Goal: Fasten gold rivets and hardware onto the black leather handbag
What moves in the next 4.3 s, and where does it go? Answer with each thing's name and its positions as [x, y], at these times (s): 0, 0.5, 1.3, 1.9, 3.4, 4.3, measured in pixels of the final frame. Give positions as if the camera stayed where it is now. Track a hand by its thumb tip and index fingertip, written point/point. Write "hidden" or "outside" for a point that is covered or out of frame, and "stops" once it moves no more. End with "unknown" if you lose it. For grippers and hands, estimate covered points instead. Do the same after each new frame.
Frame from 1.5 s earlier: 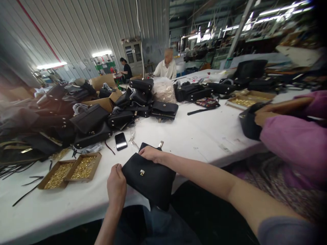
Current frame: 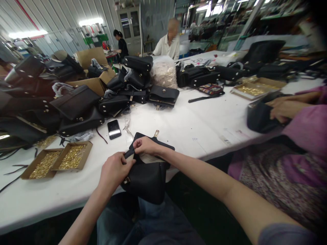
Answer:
left hand: [133, 160]/[126, 166] [129, 151]/[129, 154] [131, 149]/[131, 151] [131, 149]/[130, 152] [131, 154]/[129, 155] [129, 155]/[129, 155]

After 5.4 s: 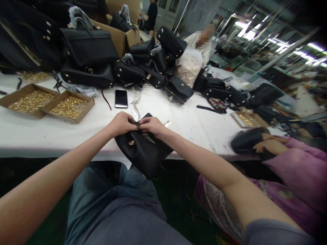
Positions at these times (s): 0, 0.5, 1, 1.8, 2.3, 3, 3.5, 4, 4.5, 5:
black leather handbag with gold clasp: [144, 148] [144, 148] [143, 148] [143, 148] [142, 148] [143, 148] [156, 129] [151, 141] [153, 141] [153, 137]
left hand: [137, 127]/[135, 127] [136, 127]/[133, 128] [136, 127]/[132, 128] [135, 126]/[131, 128] [136, 127]/[133, 127] [136, 127]/[133, 127] [134, 122]/[133, 120] [132, 130]/[131, 128] [134, 126]/[133, 124] [133, 126]/[132, 125]
right hand: [139, 129]/[140, 125] [139, 129]/[140, 126] [138, 129]/[140, 127] [137, 128]/[140, 123] [139, 129]/[141, 125] [138, 128]/[142, 125] [137, 121]/[135, 116] [140, 137]/[131, 126] [138, 127]/[136, 123] [133, 125]/[134, 122]

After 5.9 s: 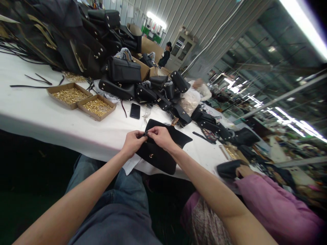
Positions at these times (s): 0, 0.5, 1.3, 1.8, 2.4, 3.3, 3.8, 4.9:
black leather handbag with gold clasp: [160, 150] [161, 150] [161, 143] [161, 145] [153, 144] [151, 149] [151, 149] hidden
left hand: [148, 137]/[148, 135] [149, 136]/[147, 135] [146, 133]/[144, 132] [147, 135]/[145, 135] [140, 135]/[138, 136] [138, 139]/[141, 133] [137, 140]/[142, 137] unknown
right hand: [148, 133]/[148, 132] [149, 137]/[149, 133] [148, 132]/[143, 126] [149, 136]/[145, 130] [142, 136]/[139, 131] [140, 141]/[139, 133] [141, 142]/[141, 134] unknown

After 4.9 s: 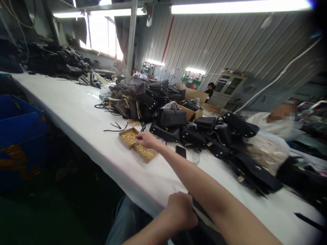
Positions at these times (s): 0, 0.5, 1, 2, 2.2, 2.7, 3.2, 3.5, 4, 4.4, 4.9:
black leather handbag with gold clasp: hidden hidden [197, 214] outside outside outside outside outside outside outside outside

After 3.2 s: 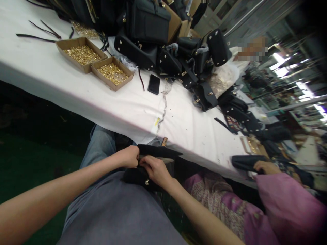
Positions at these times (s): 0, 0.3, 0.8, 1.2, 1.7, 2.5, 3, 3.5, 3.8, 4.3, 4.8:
black leather handbag with gold clasp: [150, 169] [149, 170] [147, 169] [146, 170] [145, 170] [145, 170] [148, 171] [148, 171] [147, 171] [157, 159] [153, 150]
left hand: [135, 164]/[137, 164] [134, 162]/[136, 164] [134, 161]/[136, 163] [134, 162]/[136, 164] [133, 163]/[137, 164] [134, 163]/[137, 164] [133, 163]/[135, 167] [134, 164]/[136, 159] [132, 171]/[134, 164] [148, 182]/[144, 147] [150, 167]/[143, 143]
right hand: [143, 163]/[140, 164] [143, 162]/[140, 162] [142, 163]/[137, 164] [139, 164]/[136, 164] [138, 163]/[135, 164] [137, 163]/[136, 161] [137, 164]/[135, 161] [141, 168]/[140, 166] [142, 167]/[140, 167] [174, 150]/[168, 143] [172, 146]/[166, 141]

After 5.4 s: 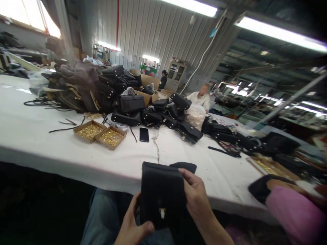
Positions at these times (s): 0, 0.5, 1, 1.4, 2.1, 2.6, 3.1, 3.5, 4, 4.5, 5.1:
black leather handbag with gold clasp: [162, 194] [158, 184] [163, 189] [159, 188] [161, 187] [159, 168] [168, 168] [164, 170] [164, 166] [167, 172] [166, 175]
left hand: [153, 223]/[148, 191] [142, 183]/[150, 184] [144, 184]/[155, 195] [144, 184]/[155, 196] [130, 179]/[143, 181] [127, 169]/[128, 168] [154, 173]/[147, 156] [151, 172]/[143, 158] [150, 161]/[142, 151] [152, 155]/[151, 159] [150, 151]/[150, 161]
right hand: [174, 175]/[171, 170] [169, 176]/[164, 156] [171, 190]/[159, 182] [154, 185]/[158, 188] [163, 171]/[161, 173] [155, 159]/[155, 159] [162, 160]/[160, 160] [154, 164]/[153, 162] [153, 155]/[156, 156] [159, 158]/[156, 158] [157, 158]/[158, 164]

